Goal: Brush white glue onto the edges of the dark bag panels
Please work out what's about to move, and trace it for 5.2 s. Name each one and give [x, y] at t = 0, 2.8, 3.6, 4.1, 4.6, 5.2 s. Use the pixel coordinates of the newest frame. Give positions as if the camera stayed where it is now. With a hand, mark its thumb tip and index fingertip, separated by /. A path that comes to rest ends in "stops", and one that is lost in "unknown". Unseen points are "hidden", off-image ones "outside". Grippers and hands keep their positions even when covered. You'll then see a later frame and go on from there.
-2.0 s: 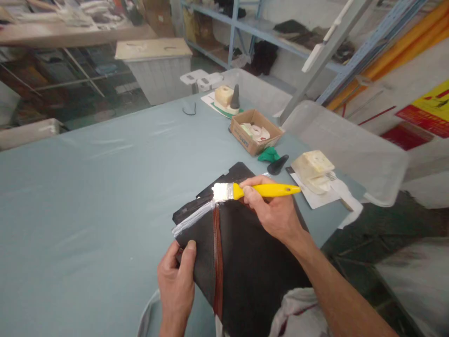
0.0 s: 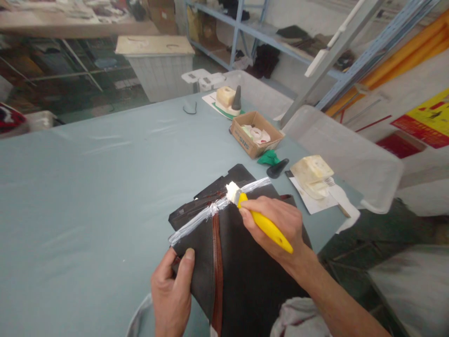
yellow-handled glue brush: [258, 216] [289, 205] [253, 230] [211, 270] [255, 309] [327, 209]
dark bag with brown trim and light lining: [253, 279] hidden [255, 291] [261, 296] [259, 302] [284, 291]
right hand: [244, 207]/[242, 212] [279, 194]/[275, 198] [238, 217]/[238, 222] [191, 253]/[193, 263] [220, 278]/[221, 273] [316, 210]/[302, 206]

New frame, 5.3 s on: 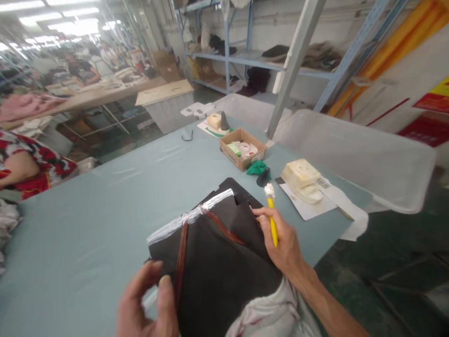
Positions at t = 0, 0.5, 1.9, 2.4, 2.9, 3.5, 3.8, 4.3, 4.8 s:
yellow-handled glue brush: [272, 214] [276, 217] outside hidden hidden [288, 232] [310, 223] [275, 210] [259, 207]
dark bag with brown trim and light lining: [232, 286] [235, 294] outside outside outside [231, 293] [235, 275] [234, 268] [223, 269]
left hand: [170, 269]/[154, 258] [184, 280]/[178, 278] outside [238, 309]/[248, 266] outside/[223, 283] [186, 287]/[184, 268] [183, 267]/[182, 258] [180, 249]/[184, 243] unknown
right hand: [262, 216]/[256, 213] [254, 228]/[262, 222] outside unknown

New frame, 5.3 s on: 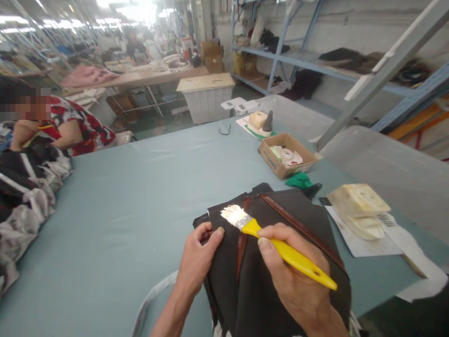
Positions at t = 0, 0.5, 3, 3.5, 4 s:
yellow-handled glue brush: [275, 245] [242, 246] [247, 229] [249, 229] [228, 235]
dark bag with brown trim and light lining: [267, 286] [270, 278] [270, 271] [259, 275] [255, 272]
left hand: [228, 228]/[224, 231] [221, 233]/[221, 236] [218, 232]/[217, 237] [215, 234]/[218, 240] [214, 236]/[220, 237]
right hand: [266, 235]/[262, 243] [236, 237]/[230, 244] [238, 221]/[235, 230] [241, 217]/[239, 225] [219, 223]/[215, 229]

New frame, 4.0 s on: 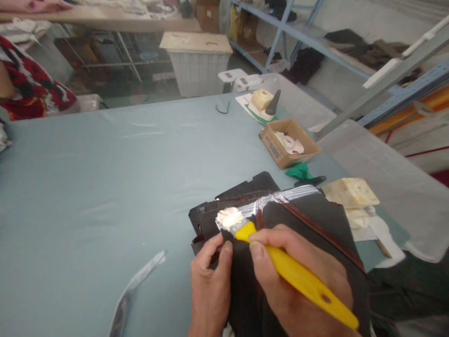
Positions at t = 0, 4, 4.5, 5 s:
yellow-handled glue brush: [281, 263] hidden hidden outside
dark bag with brown trim and light lining: [291, 290] hidden outside outside

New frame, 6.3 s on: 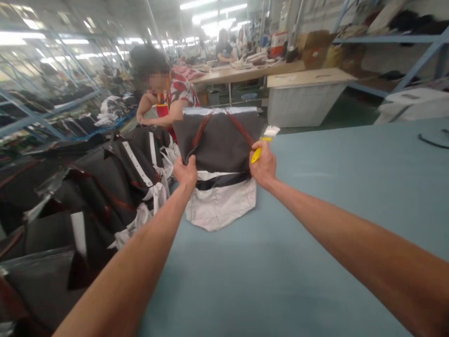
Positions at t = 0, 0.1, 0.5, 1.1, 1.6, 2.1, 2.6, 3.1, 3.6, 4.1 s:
yellow-handled glue brush: [264, 144] [256, 143] [255, 145] [278, 160] hidden hidden hidden hidden hidden hidden
dark bag with brown trim and light lining: [220, 168] [218, 163] [220, 168] [230, 154] stops
right hand: [254, 153]/[253, 148] [248, 149]/[247, 144] [245, 152]/[245, 146] [266, 174]/[266, 169] unknown

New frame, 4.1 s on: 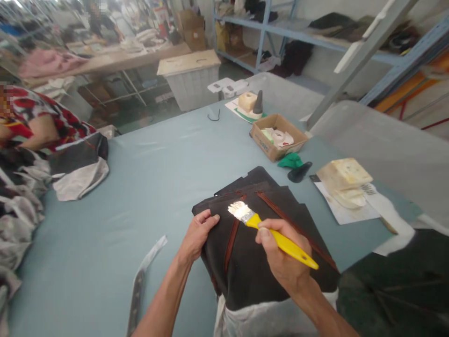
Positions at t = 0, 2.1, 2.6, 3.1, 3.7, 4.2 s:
yellow-handled glue brush: [271, 234] [319, 188] [309, 196] [282, 206] [277, 211] [251, 223]
right hand: [265, 226]/[261, 231] [313, 179]/[308, 193] [296, 184]/[293, 197] [280, 191]/[278, 204] [262, 202]/[261, 212] [240, 212]/[240, 223]

